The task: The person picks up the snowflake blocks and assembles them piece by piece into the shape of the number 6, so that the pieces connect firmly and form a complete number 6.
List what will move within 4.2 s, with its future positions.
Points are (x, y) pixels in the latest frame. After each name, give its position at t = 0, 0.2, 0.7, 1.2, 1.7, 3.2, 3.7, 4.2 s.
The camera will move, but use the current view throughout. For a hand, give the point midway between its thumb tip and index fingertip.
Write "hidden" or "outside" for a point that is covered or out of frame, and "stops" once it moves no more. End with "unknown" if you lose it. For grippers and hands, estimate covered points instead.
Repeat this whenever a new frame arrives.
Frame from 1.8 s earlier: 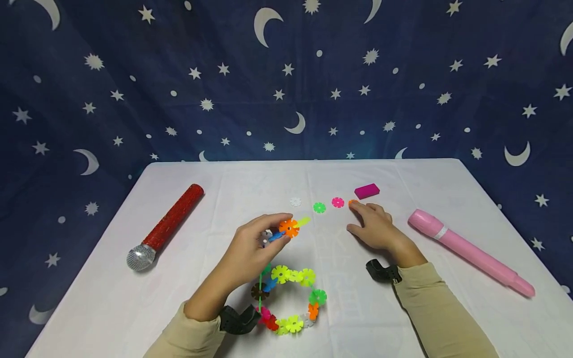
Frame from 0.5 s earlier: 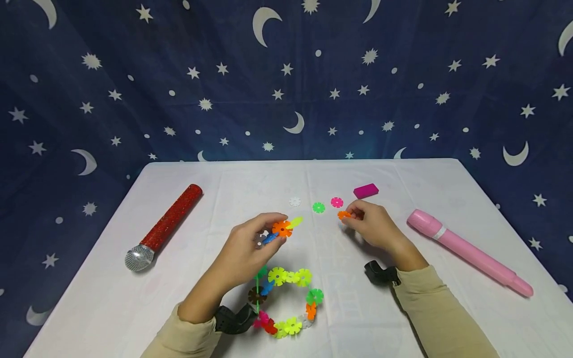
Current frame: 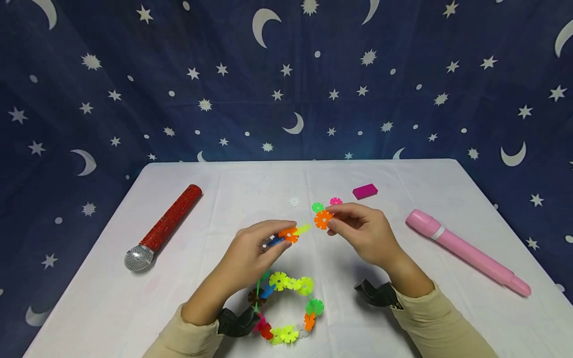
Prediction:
multicolored snowflake block chain: (279, 280) (279, 281) (280, 283) (280, 281) (280, 275) (292, 279) (296, 285) (297, 289)
orange snowflake block: (323, 220) (321, 225) (318, 227) (312, 220) (286, 197) (289, 215) (296, 219) (298, 222)
pink snowflake block: (336, 201) (336, 201) (336, 201) (336, 201) (336, 201) (338, 223) (316, 217) (313, 219)
left hand: (296, 236) (298, 238) (298, 238) (293, 234) (279, 218) (286, 222) (292, 225) (294, 228)

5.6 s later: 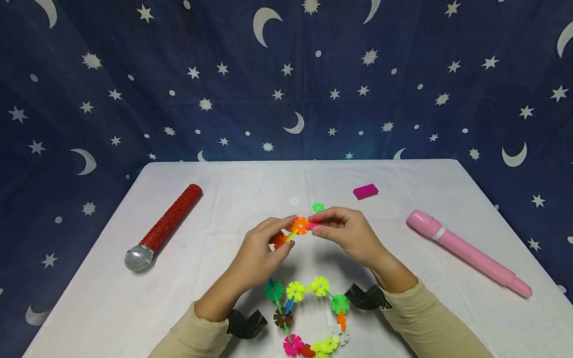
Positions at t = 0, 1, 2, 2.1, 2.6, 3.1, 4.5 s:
multicolored snowflake block chain: (295, 291) (295, 290) (292, 290) (292, 290) (284, 288) stops
orange snowflake block: (301, 226) (294, 223) stops
pink snowflake block: (313, 225) (308, 221) stops
green snowflake block: (318, 207) (318, 207) (333, 234) (335, 234) (320, 224) stops
left hand: (297, 232) (292, 228) stops
right hand: (313, 226) (321, 224) (332, 234) (334, 236) (325, 229) (322, 225) (322, 224)

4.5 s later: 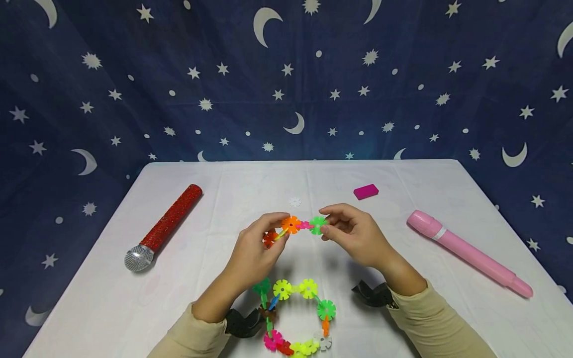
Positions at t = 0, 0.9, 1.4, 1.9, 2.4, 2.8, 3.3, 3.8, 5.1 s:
orange snowflake block: (291, 225) (278, 219) (277, 220) (279, 221) (281, 223) (282, 224) (282, 224) (284, 226) (288, 226)
pink snowflake block: (305, 225) (289, 219) (290, 220) (290, 221) (293, 223) (294, 224) (295, 224) (297, 226) (301, 226)
green snowflake block: (318, 225) (302, 220) (301, 220) (303, 222) (305, 224) (305, 225) (306, 225) (308, 227) (311, 226)
white snowflake block: (295, 202) (295, 202) (298, 207) (322, 231) (325, 233) (319, 225) (320, 226) (322, 228) (326, 224)
left hand: (290, 228) (278, 221) (277, 223) (279, 223) (281, 226) (282, 226) (282, 226) (285, 228) (287, 230)
right hand: (322, 224) (303, 206) (306, 216) (328, 239) (327, 234) (325, 231) (326, 231) (326, 232) (325, 226)

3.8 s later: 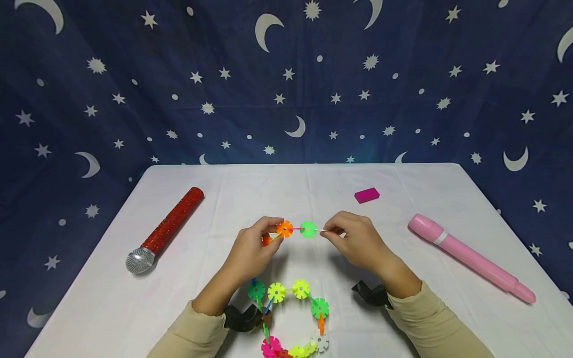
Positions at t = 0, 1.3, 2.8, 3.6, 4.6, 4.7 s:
multicolored snowflake block chain: (277, 292) (282, 295) (284, 296) (284, 266) (283, 257) (283, 258)
orange snowflake block: (285, 229) (288, 229) (287, 238) (275, 213) (282, 212) (283, 211)
pink snowflake block: (297, 229) (301, 229) (297, 236) (284, 209) (291, 210) (292, 209)
green snowflake block: (308, 230) (312, 229) (308, 237) (293, 210) (300, 210) (300, 210)
white snowflake block: (321, 231) (326, 227) (319, 236) (303, 208) (309, 207) (309, 207)
left hand: (285, 231) (287, 233) (275, 254) (264, 236) (266, 231) (266, 231)
right hand: (326, 235) (326, 229) (325, 247) (314, 278) (318, 262) (317, 263)

